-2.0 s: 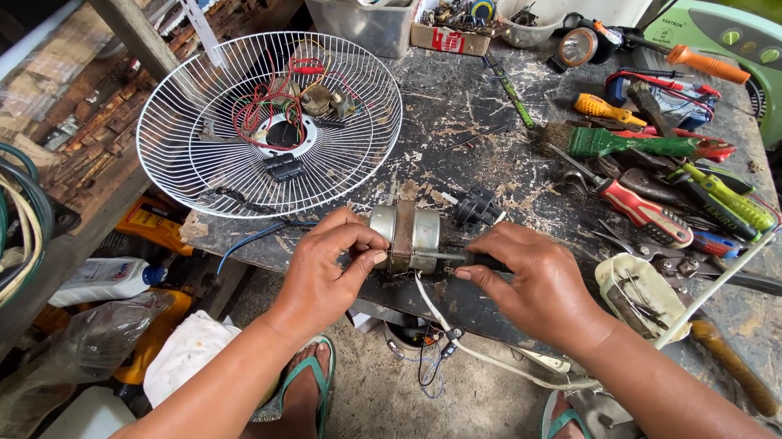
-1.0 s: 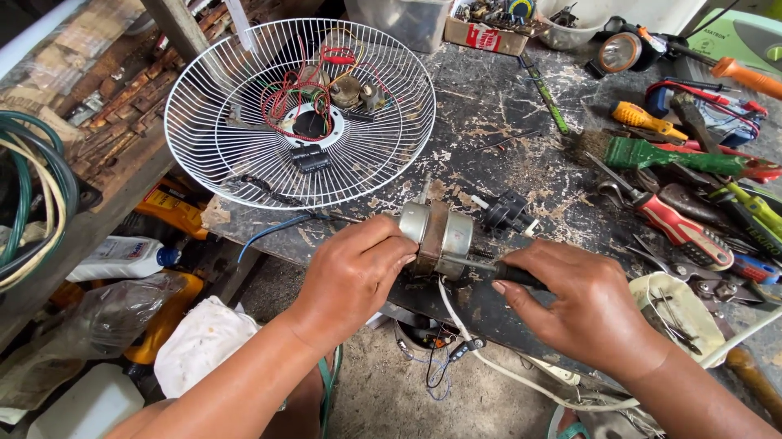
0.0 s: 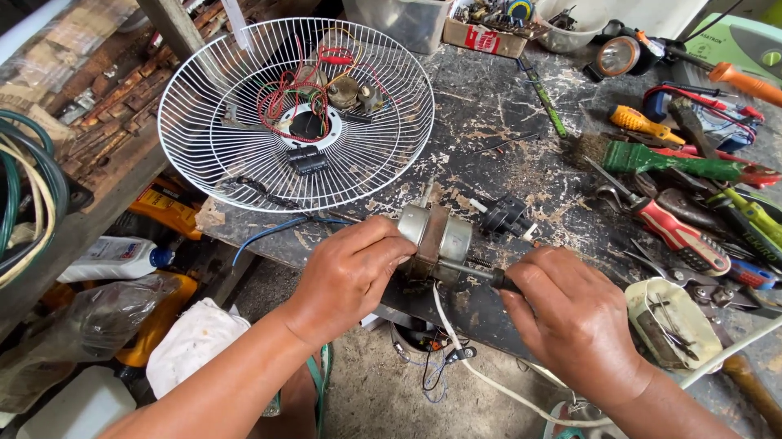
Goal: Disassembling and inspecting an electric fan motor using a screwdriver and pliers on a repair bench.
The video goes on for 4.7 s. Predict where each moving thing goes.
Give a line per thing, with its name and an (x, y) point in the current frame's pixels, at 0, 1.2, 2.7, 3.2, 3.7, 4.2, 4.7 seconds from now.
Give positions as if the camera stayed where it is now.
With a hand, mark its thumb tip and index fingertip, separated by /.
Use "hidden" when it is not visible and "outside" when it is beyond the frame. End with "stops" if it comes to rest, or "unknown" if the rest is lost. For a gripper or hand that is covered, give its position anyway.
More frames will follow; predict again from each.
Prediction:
black-handled screwdriver: (495, 278) (501, 286) (518, 279) (515, 285) (501, 287) (500, 283) (502, 280)
right hand: (508, 284)/(514, 281) (497, 302)/(506, 286) (511, 289)/(513, 269) (513, 291)/(510, 295) (507, 281)/(496, 294) (505, 291)/(496, 277) (497, 289)/(507, 280)

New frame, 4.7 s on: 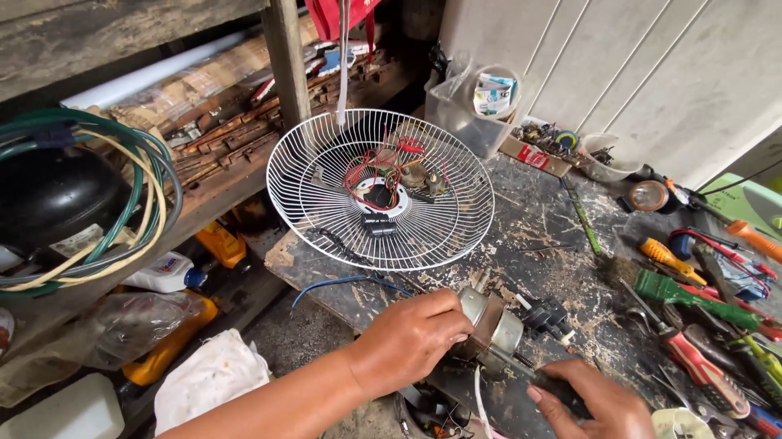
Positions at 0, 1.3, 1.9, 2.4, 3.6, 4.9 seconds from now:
metal fan motor: (487, 324) (490, 330) (485, 334) (505, 359) stops
black-handled screwdriver: (538, 378) (516, 382) (514, 394) (589, 376) (570, 369) (568, 390)
long thin motor bolt: hidden hidden hidden (531, 322) (539, 332) (538, 348)
left hand: (461, 338)/(470, 328) (462, 337)/(472, 334) (456, 336)/(459, 331) (517, 324)/(510, 314) (524, 325)/(519, 323) (533, 346)/(526, 355)
right hand: (533, 386)/(541, 379) (510, 376)/(512, 354) (504, 367)/(508, 370) (547, 359)/(551, 348) (548, 353)/(555, 341) (550, 361)/(545, 345)

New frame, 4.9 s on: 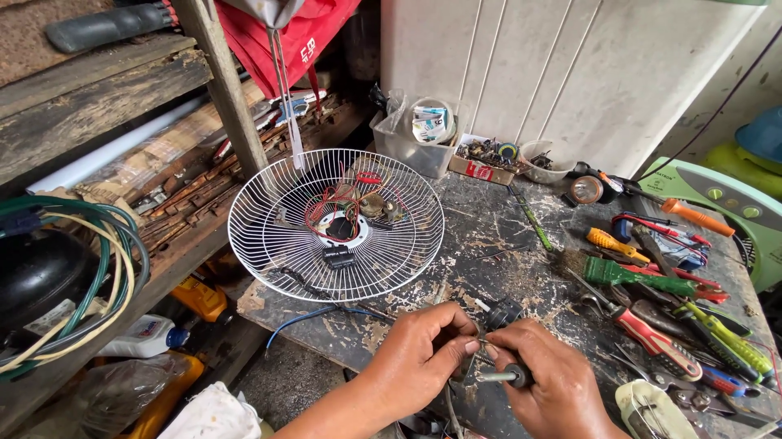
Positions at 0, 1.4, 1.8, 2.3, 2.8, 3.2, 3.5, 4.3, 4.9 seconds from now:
black-handled screwdriver: (513, 376) (533, 365) (539, 357) (545, 365) (540, 357) (540, 356) (533, 356) (533, 367) (542, 381)
left hand: (476, 341)/(470, 350) (477, 345)/(474, 345) (477, 344)/(473, 342) (478, 346)/(475, 342) (478, 347)/(478, 343) (478, 346)/(477, 343) (476, 344)/(477, 342) (479, 350)/(478, 348) (465, 378)/(478, 387)
right hand: (494, 352)/(490, 338) (496, 349)/(498, 355) (495, 343)/(492, 368) (499, 350)/(493, 354) (499, 345)/(492, 370) (498, 348)/(491, 352) (499, 350)/(488, 367) (493, 361)/(491, 364) (496, 387)/(501, 408)

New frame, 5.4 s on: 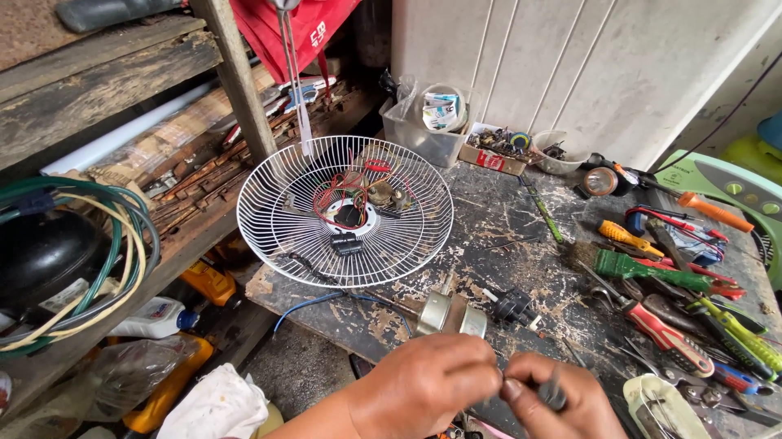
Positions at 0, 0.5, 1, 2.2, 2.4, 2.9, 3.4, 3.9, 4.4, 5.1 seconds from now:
black-handled screwdriver: (551, 393) (531, 411) (524, 391) (532, 349) (529, 354) (522, 362) (519, 366) (523, 365) (522, 368) (508, 358)
long thin motor bolt: hidden (493, 350) (498, 363) (487, 337) (483, 337) (480, 339) (478, 339) (480, 341) hidden hidden
left hand: (488, 387)/(477, 387) (490, 357)/(469, 385) (485, 357)/(470, 365) (483, 342)/(478, 350) (477, 333)/(456, 357) (476, 327)/(456, 353) (476, 324)/(455, 354) (477, 322)/(459, 364) (468, 313)/(457, 357) (442, 342)/(449, 333)
right hand: (504, 388)/(504, 401) (496, 388)/(491, 384) (495, 374)/(497, 354) (492, 343)/(487, 357) (488, 346)/(486, 348) (488, 348)/(486, 341) (486, 350)/(485, 343) (489, 348)/(488, 344) (487, 347)/(487, 343) (479, 347)/(477, 340)

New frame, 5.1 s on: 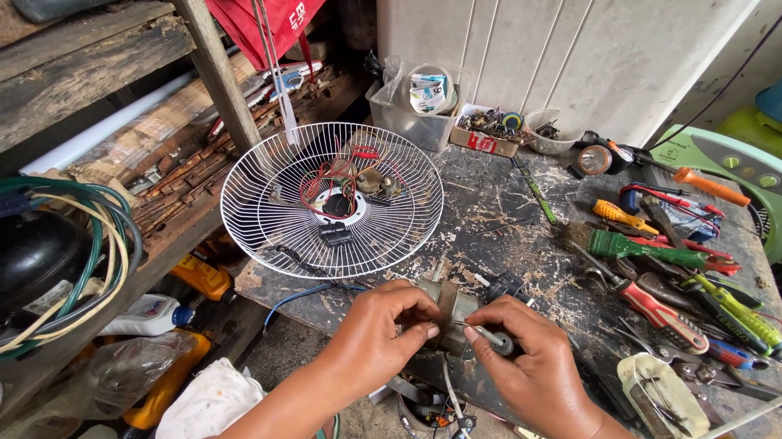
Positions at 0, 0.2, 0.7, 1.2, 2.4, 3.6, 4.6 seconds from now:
black-handled screwdriver: (499, 343) (484, 344) (468, 363) (468, 361) (473, 351) (504, 353) (496, 364)
left hand: (432, 329)/(439, 320) (417, 323)/(425, 320) (411, 329)/(425, 327) (413, 332)/(427, 329) (418, 330)/(426, 326) (422, 326)/(425, 320) (416, 328)/(423, 319)
right hand: (469, 333)/(466, 325) (470, 342)/(465, 329) (457, 342)/(458, 340) (463, 339)/(456, 329) (460, 338)/(454, 330) (503, 369)/(501, 341) (493, 377)/(493, 344)

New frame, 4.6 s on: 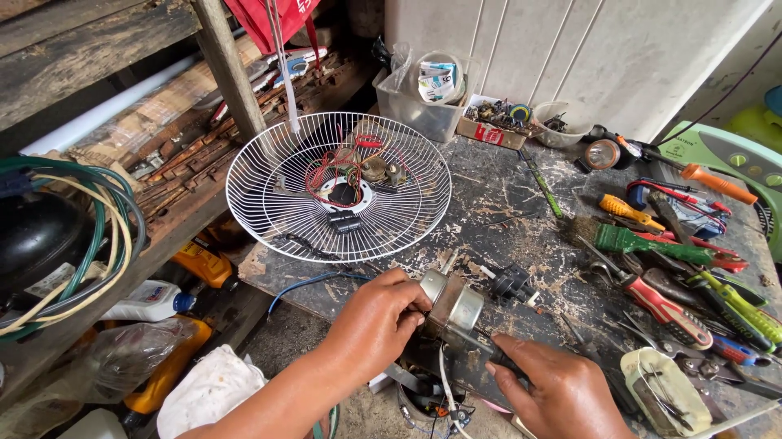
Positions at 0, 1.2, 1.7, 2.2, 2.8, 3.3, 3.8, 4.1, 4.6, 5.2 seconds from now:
right hand: (495, 370)/(496, 337) (497, 357)/(504, 343) (497, 358)/(499, 343) (493, 365)/(505, 357) (501, 354)/(504, 376) (496, 364)/(505, 350) (502, 352)/(512, 366) (501, 357)/(505, 349) (493, 364)/(504, 354) (497, 357)/(499, 362)

